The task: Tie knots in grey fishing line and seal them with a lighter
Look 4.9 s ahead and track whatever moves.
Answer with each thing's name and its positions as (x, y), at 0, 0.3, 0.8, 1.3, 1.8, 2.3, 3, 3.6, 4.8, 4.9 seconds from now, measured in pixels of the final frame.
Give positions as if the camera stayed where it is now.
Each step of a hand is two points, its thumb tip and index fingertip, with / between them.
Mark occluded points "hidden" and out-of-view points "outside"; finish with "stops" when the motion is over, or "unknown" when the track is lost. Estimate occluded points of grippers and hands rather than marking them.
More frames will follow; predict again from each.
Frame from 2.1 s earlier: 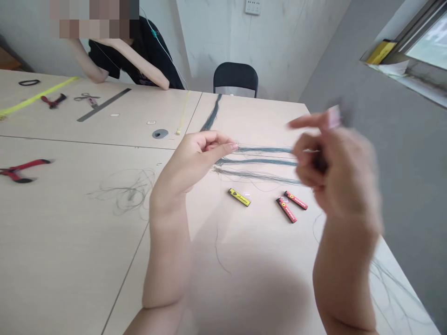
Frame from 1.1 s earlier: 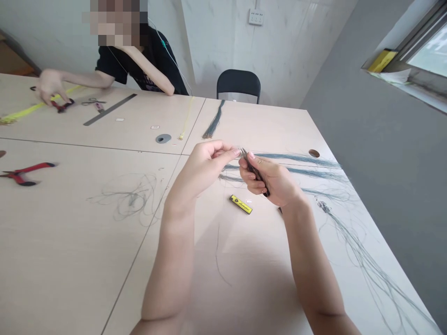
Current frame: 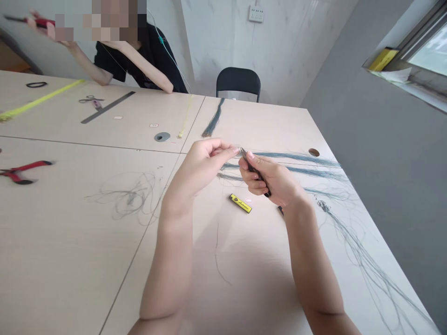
black thread snips: (255, 172) (256, 171) (235, 217) (235, 219) (239, 217) stops
yellow lighter: (241, 203) (241, 203) (241, 203) (241, 203) (236, 199) (246, 164) (256, 155) (252, 157) stops
grey fishing line strand: (239, 150) (239, 150) (222, 145) (218, 143) (220, 145) (217, 144) (243, 153) stops
left hand: (239, 149)/(238, 158) (239, 149)/(239, 158) (220, 143)/(222, 148) (218, 142)/(219, 148) (221, 143)/(220, 150) (216, 142)/(216, 150) (244, 150)/(242, 161) stops
right hand: (244, 151)/(248, 169) (246, 148)/(249, 167) (230, 216)/(229, 212) (231, 217)/(227, 211) (236, 200)/(232, 196) (250, 155)/(240, 162) (258, 140)/(263, 167) (256, 145)/(257, 167) (254, 149)/(258, 167) (253, 150)/(258, 167)

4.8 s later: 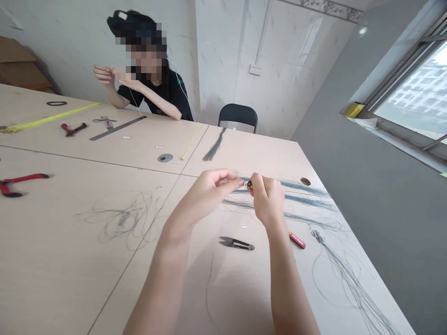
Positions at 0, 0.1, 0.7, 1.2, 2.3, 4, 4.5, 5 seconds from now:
yellow lighter: (251, 187) (252, 187) (253, 187) (257, 185) hidden (363, 221) hidden hidden
grey fishing line strand: (244, 182) (244, 182) (244, 182) (236, 178) (239, 176) (278, 213) hidden hidden
left hand: (245, 178)/(243, 189) (246, 178)/(244, 189) (244, 178)/(242, 188) (236, 176)/(238, 181) (233, 172)/(232, 179) (210, 195)/(205, 196) (155, 200)/(147, 202) (161, 201)/(154, 202)
right hand: (253, 178)/(257, 194) (253, 179)/(257, 194) (253, 172)/(257, 194) (231, 181)/(235, 175) unknown

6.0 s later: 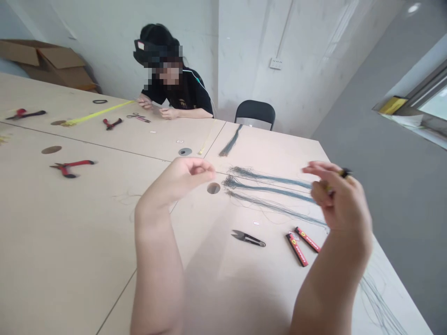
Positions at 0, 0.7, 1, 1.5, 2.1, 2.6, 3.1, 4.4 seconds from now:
yellow lighter: (340, 180) (274, 185) (298, 180) (337, 183) (335, 182) (305, 189) (306, 185) (299, 185)
grey fishing line strand: (258, 172) (242, 188) (231, 167) (228, 165) (301, 176) (272, 190) (268, 184) (265, 180)
left hand: (216, 173)/(212, 177) (242, 187)/(238, 191) (193, 152)/(192, 151) (143, 142)/(145, 136) (210, 140)/(225, 148) (274, 189)/(268, 197) (262, 183)/(258, 191) (253, 188)/(260, 187)
right hand: (311, 170)/(311, 170) (245, 183)/(248, 193) (273, 180)/(275, 190) (314, 181)/(316, 186) (304, 176)/(307, 182) (274, 185)/(275, 198) (271, 179)/(274, 194) (269, 178)/(270, 190)

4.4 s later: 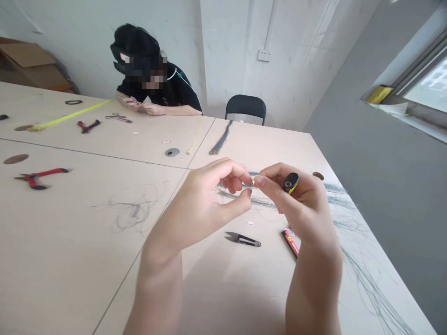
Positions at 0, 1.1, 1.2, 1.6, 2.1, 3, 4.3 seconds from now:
yellow lighter: (290, 184) (290, 184) (288, 183) (285, 181) (281, 179) (281, 181) (275, 173)
grey fishing line strand: (253, 181) (253, 186) (253, 186) (248, 178) (250, 180) (243, 172) (246, 170)
left hand: (241, 191)/(247, 190) (247, 180)/(249, 195) (254, 184)/(250, 196) (244, 173)/(243, 183) (248, 175)/(246, 186) (243, 169)/(245, 176) (241, 166)/(239, 171)
right hand: (257, 178)/(258, 193) (254, 180)/(258, 195) (253, 179)/(258, 195) (249, 177)/(252, 185) (251, 177)/(255, 187) (246, 177)/(247, 178) (253, 171)/(257, 181)

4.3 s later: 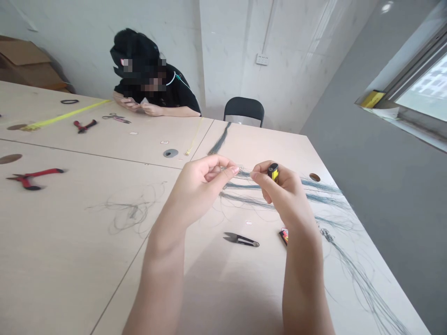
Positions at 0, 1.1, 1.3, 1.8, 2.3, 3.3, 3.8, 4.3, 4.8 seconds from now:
black thread snips: (242, 240) (242, 240) (242, 240) (241, 233) (254, 182) (242, 185) (241, 184) (243, 184) (206, 208)
yellow lighter: (273, 173) (221, 219) stops
grey fishing line strand: (244, 171) (235, 173) (231, 169) (226, 166) (227, 164) (236, 170) (237, 170) (237, 170) (208, 151)
left hand: (240, 167)/(238, 172) (234, 169)/(233, 177) (230, 167)/(230, 174) (225, 163)/(225, 170) (225, 159)/(225, 168) (233, 165)/(233, 174) (233, 166)/(233, 176) (233, 166)/(234, 176) (205, 151)/(205, 158)
right hand: (252, 172)/(255, 181) (227, 224)/(221, 214) (233, 239)/(233, 231) (239, 233)/(239, 228) (260, 163)/(253, 177) (243, 174)/(251, 194) (243, 174)/(247, 192) (245, 173)/(249, 191) (207, 211)/(213, 211)

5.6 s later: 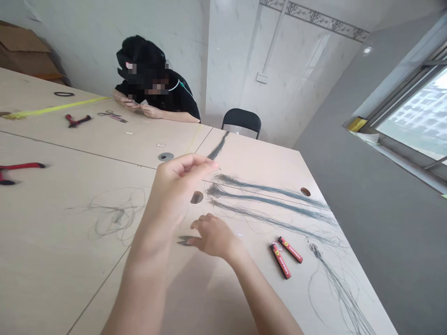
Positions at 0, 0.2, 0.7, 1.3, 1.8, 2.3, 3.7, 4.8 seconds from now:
black thread snips: (190, 241) (204, 241) stops
yellow lighter: (215, 228) (215, 227) (247, 197) (264, 196) (259, 197) (258, 197) (259, 195) (276, 187)
grey fishing line strand: (219, 166) (222, 166) (227, 170) (250, 185) stops
left hand: (216, 164)/(214, 172) (219, 166)/(217, 172) (225, 168)/(224, 174) (250, 182)/(248, 188) (252, 186)/(249, 194) (252, 186)/(248, 194) (252, 186)/(249, 192) (252, 188)/(247, 203)
right hand: (189, 241)/(193, 232) (214, 233)/(215, 221) (243, 190)/(239, 195) (261, 177)/(271, 205) (259, 184)/(270, 207) (259, 186)/(270, 208) (258, 179)/(267, 209) (254, 179)/(252, 187)

